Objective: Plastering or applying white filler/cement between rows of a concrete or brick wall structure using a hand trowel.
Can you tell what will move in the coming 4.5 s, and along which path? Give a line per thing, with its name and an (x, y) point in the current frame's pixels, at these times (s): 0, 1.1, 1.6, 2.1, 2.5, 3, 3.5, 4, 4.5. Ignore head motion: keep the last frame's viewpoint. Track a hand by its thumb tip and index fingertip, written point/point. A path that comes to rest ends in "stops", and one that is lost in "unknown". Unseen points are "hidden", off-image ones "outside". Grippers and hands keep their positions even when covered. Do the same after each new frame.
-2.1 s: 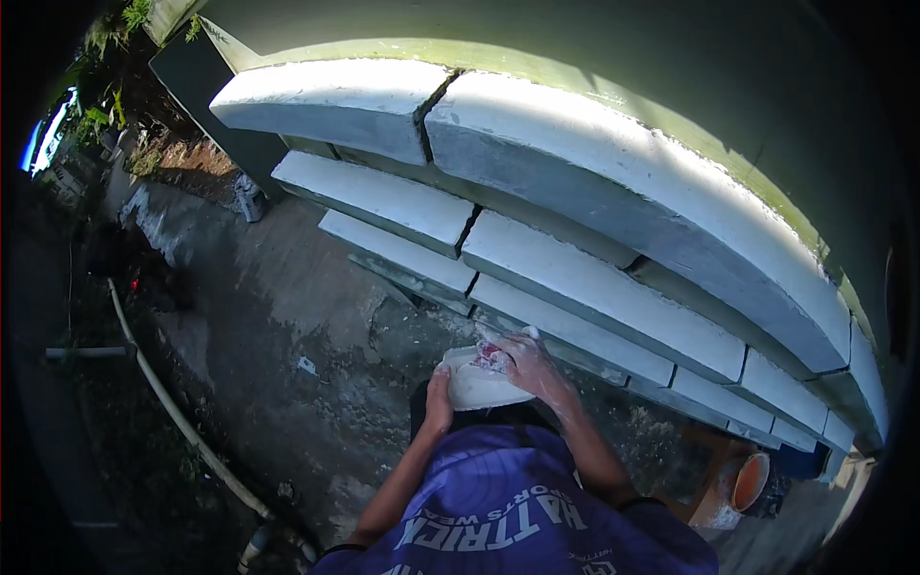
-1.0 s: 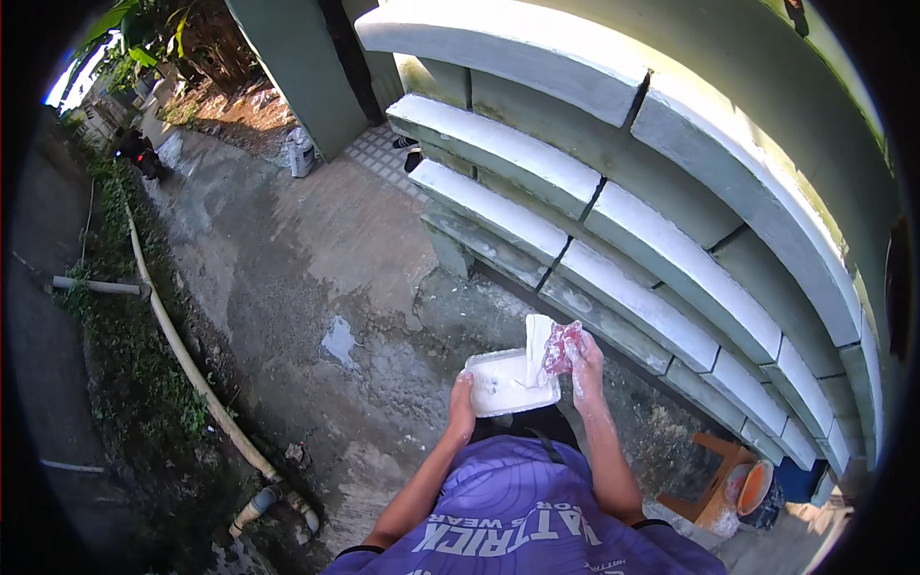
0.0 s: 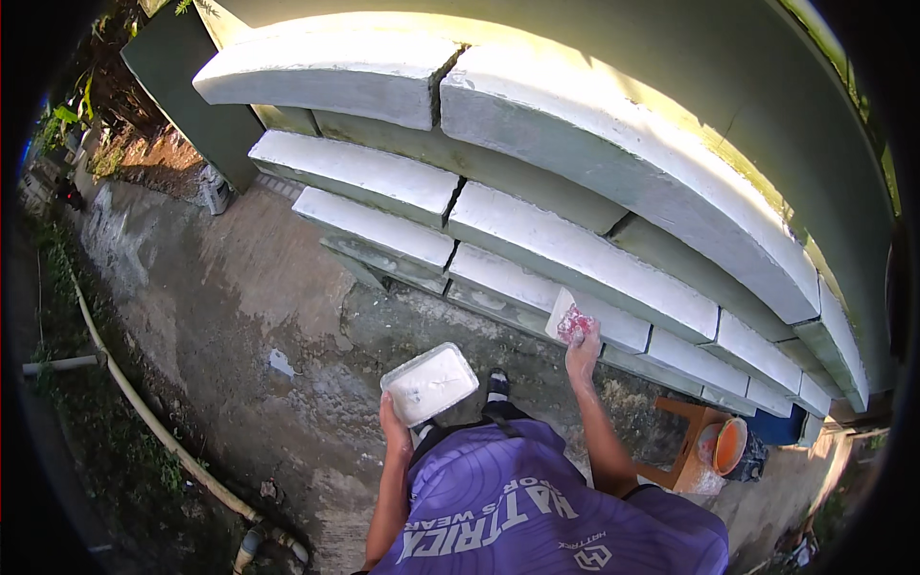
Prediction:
white plastic filler tub: (430, 384) (410, 397) (419, 401) (421, 399) (427, 398) (431, 398) (427, 400) (424, 404) (423, 408)
red plaster-covered scraper: (569, 319) (546, 291) (572, 320) (540, 299) (542, 315) (569, 328) (558, 326) (527, 312) (522, 310)
left hand: (383, 395)/(397, 383) (366, 411)/(376, 400) (374, 413)/(386, 401) (377, 407)/(388, 396) (382, 406)/(396, 395) (385, 401)/(400, 392) (383, 407)/(396, 397) (379, 415)/(390, 405) (378, 422)/(391, 411)
right hand: (579, 329)/(585, 320) (538, 306)/(536, 285) (560, 337)/(563, 319) (531, 313)/(530, 292) (528, 331)/(528, 311) (559, 335)/(561, 321) (546, 337)/(545, 317) (522, 325)/(518, 305) (515, 321)/(510, 303)

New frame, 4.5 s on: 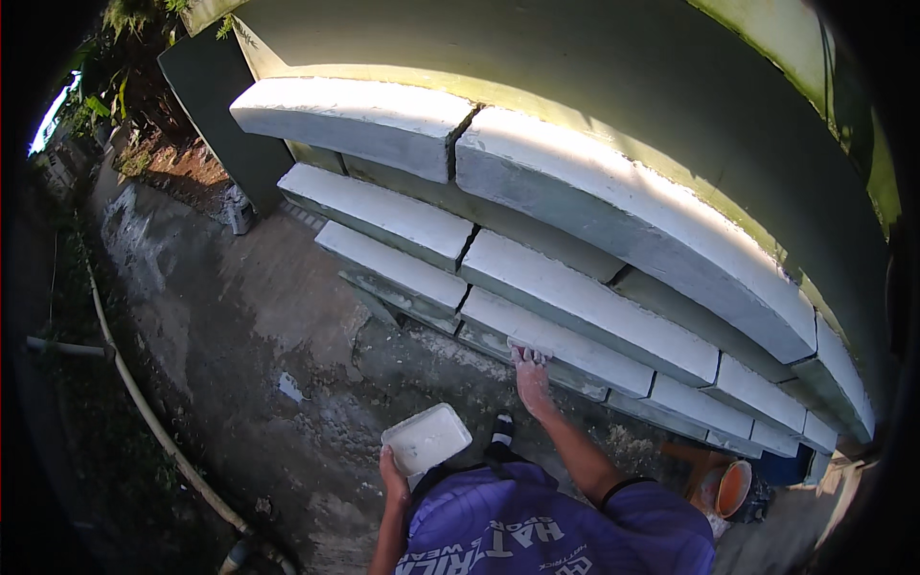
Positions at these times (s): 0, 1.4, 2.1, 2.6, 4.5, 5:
white plastic filler tub: (427, 440) (429, 432) (430, 426) (430, 427) (443, 426) (483, 401)
red plaster-covered scraper: (529, 352) (569, 346) (557, 367) (550, 372) (584, 359) (585, 376)
left hand: (382, 449)/(395, 440) (386, 437)/(399, 427) (385, 436)/(398, 424) (385, 435)/(399, 425) (396, 433)/(408, 424) (435, 409)/(449, 398)
right hand: (521, 363)/(518, 344) (552, 359)/(556, 349) (552, 371)/(550, 362) (538, 385)/(540, 369) (571, 379)/(572, 359) (586, 394)/(581, 374)

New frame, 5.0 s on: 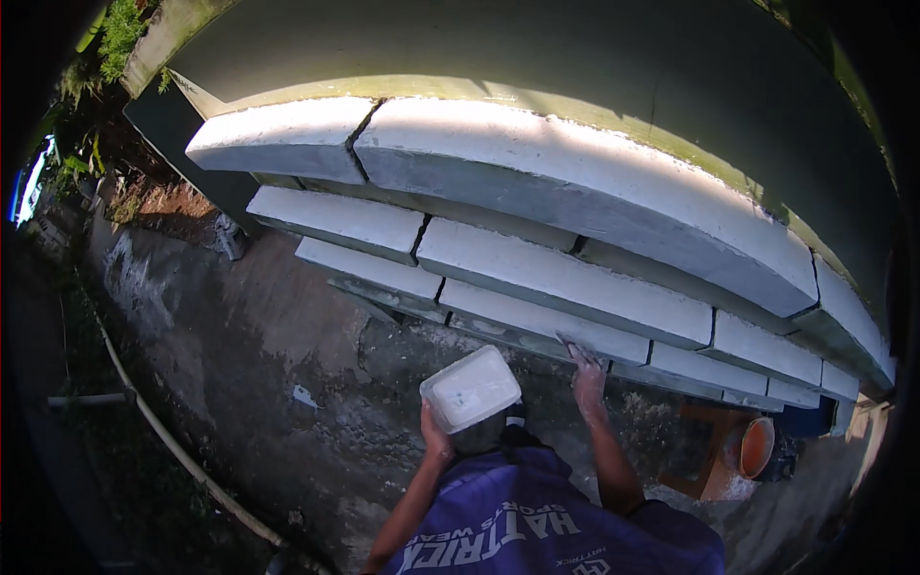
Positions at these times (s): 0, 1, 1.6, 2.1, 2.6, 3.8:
white plastic filler tub: (470, 388) (494, 370) (484, 373) (483, 400) (470, 410) (455, 393)
red plaster-covered scraper: (575, 351) (601, 339) (583, 345) (487, 382) (465, 401) (562, 368)
left hand: (421, 402)/(436, 389) (444, 389)/(458, 374) (441, 394)/(436, 385) (439, 393)/(441, 383) (425, 395)/(434, 388) (406, 394)/(422, 385)
right hand: (578, 369)/(570, 349) (601, 352)/(589, 333) (600, 350)/(605, 330) (518, 387)/(494, 364) (483, 403)/(468, 388) (573, 375)/(572, 365)

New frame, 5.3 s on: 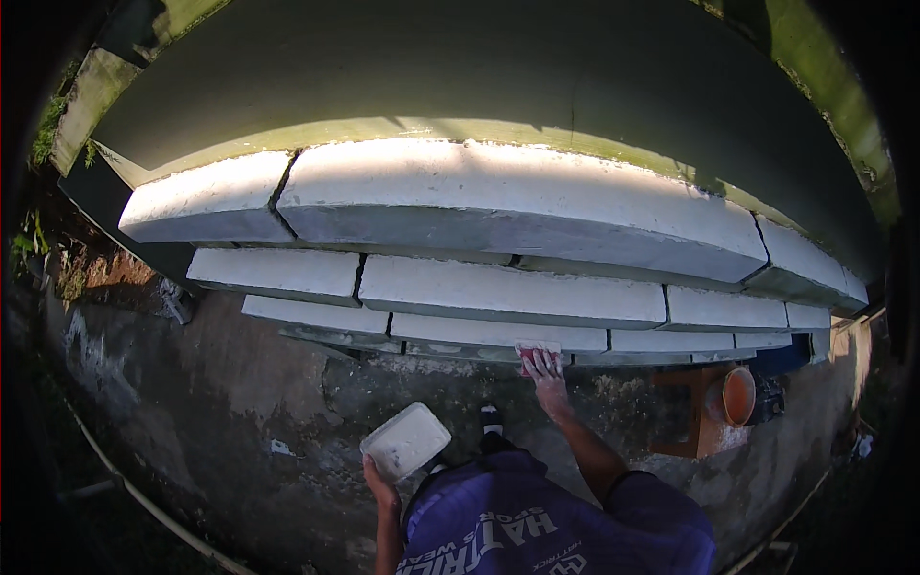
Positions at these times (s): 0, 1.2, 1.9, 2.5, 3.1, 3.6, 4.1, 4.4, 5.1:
white plastic filler tub: (405, 441) (417, 445) (419, 444) (424, 444) (424, 444) (420, 444) (414, 444) (414, 444) (425, 420)
red plaster-covered scraper: (538, 358) (550, 357) (547, 375) (556, 358) (555, 348) (556, 339) (539, 340) (521, 363) (506, 365)
left hand: (364, 458)/(373, 445) (373, 458)/(386, 445) (374, 458)/(389, 445) (380, 455)/(393, 443) (380, 454)/(395, 443) (376, 455)/(390, 443) (371, 457)/(384, 444) (372, 458)/(383, 445) (377, 438)/(388, 427)
right hand: (538, 376)/(528, 356) (549, 375)/(540, 354) (548, 387)/(539, 368) (559, 365)/(560, 353) (547, 365)/(542, 343) (548, 355)/(543, 334) (530, 361)/(525, 339) (515, 377)/(509, 356) (511, 389)/(505, 366)

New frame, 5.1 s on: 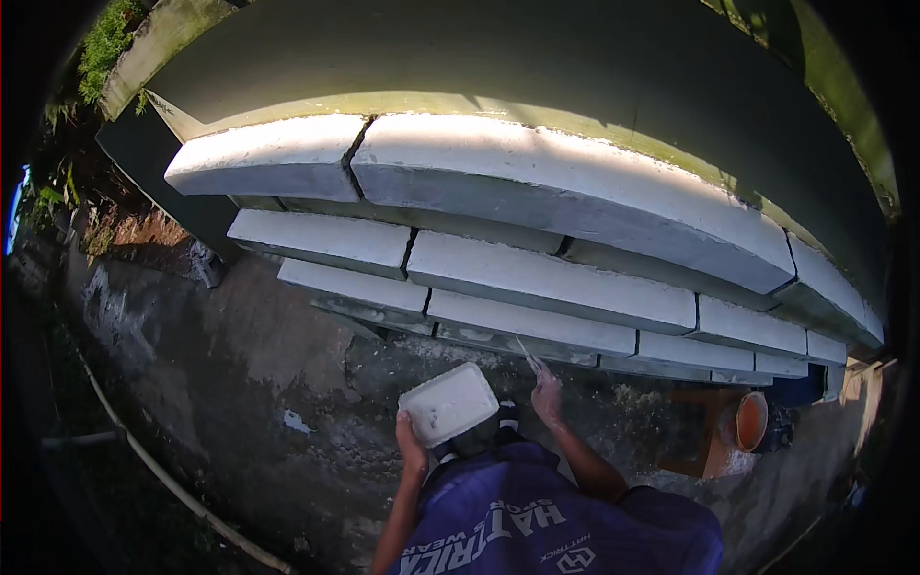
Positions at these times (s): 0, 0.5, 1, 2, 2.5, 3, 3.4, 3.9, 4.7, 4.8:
red plaster-covered scraper: (532, 358) (526, 362) (602, 346) (601, 347) (592, 395) (617, 344) (611, 355) (620, 342) (620, 341) (608, 346)
left hand: (399, 417)/(410, 407) (412, 413)/(425, 405) (408, 416)/(422, 407) (412, 417)/(427, 409) (408, 416)/(420, 408) (411, 417)/(426, 409) stops
right hand: (534, 383)/(531, 359) (537, 380)/(538, 360) (595, 364)/(604, 347) (588, 361)/(591, 337) (581, 407)/(585, 388) (612, 355)/(605, 333) (618, 373)/(612, 351) (613, 354)/(607, 334) (609, 355)/(608, 341) (598, 361)/(599, 344)

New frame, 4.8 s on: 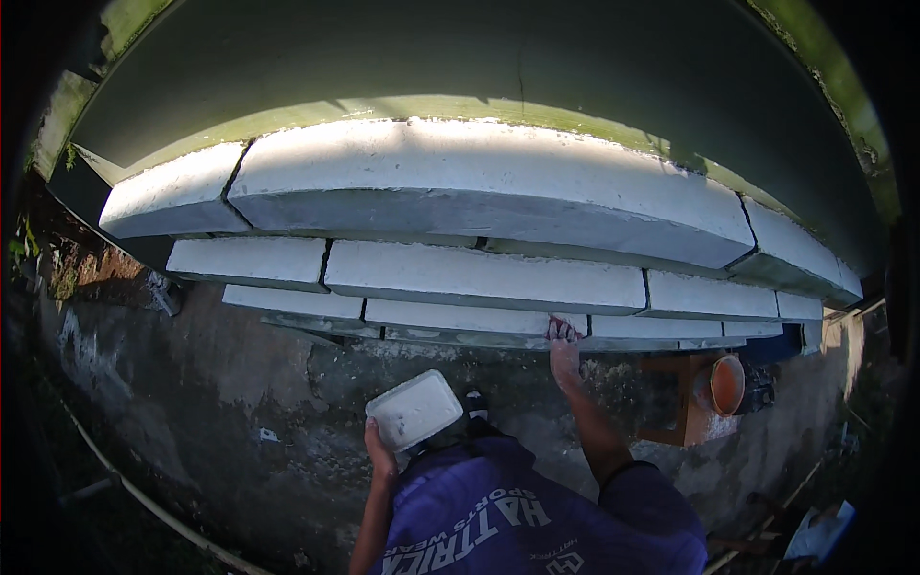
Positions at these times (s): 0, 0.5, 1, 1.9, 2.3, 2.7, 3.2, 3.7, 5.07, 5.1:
white plastic filler tub: (413, 410) (412, 409) (416, 409) (396, 408) (402, 388) (432, 390) (438, 406) (430, 404) (395, 410) (395, 409)
red plaster-covered scraper: (563, 328) (567, 321) (570, 323) (487, 325) (476, 332) (439, 384) (436, 396) (475, 363) (563, 332) (563, 327)
left hand: (368, 421)/(382, 410) (368, 421)/(380, 409) (369, 420)/(384, 408) (353, 421)/(368, 408) (357, 403)/(368, 393) (380, 395)/(387, 383) (385, 404)/(396, 391) (380, 409)/(391, 399) (351, 422)/(364, 410) (353, 421)/(366, 409)
right hand: (554, 345)/(553, 328) (555, 341)/(555, 323) (556, 336)/(555, 318) (491, 347)/(481, 331) (492, 341)/(489, 330) (458, 382)/(437, 355) (451, 393)/(431, 367) (489, 360)/(485, 351) (560, 352)/(557, 332) (560, 346)/(557, 327)

